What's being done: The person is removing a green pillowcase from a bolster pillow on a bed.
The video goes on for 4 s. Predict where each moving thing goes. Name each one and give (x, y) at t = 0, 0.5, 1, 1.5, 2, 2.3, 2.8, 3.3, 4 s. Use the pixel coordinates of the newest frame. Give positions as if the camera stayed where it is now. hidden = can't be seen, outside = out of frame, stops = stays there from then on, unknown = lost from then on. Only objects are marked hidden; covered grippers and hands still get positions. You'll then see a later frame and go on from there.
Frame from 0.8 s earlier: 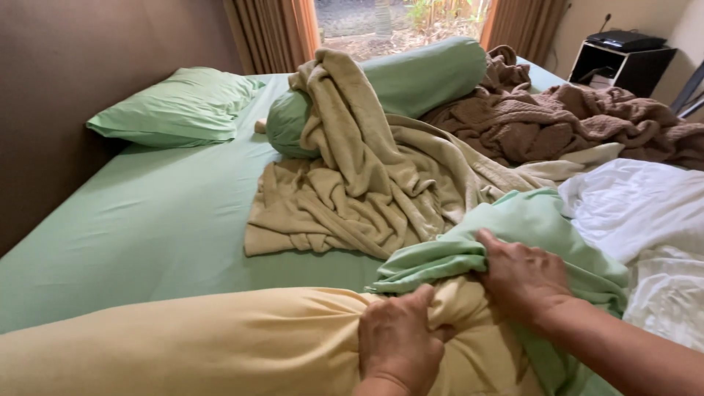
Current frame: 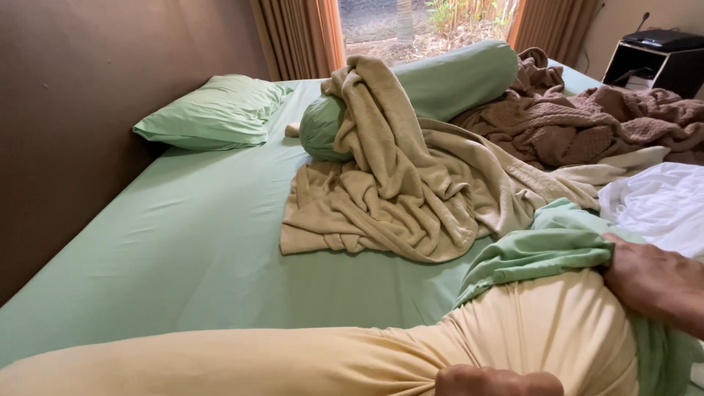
pale yellow bolster pillow: (296, 335) (300, 338) (302, 305) (337, 261) (357, 243) (363, 244) (366, 258) (375, 256) (372, 262)
green bolster pillowcase: (561, 247) (564, 246) (567, 244) (571, 243) (552, 243) (545, 240) (542, 236) (536, 219) (637, 233)

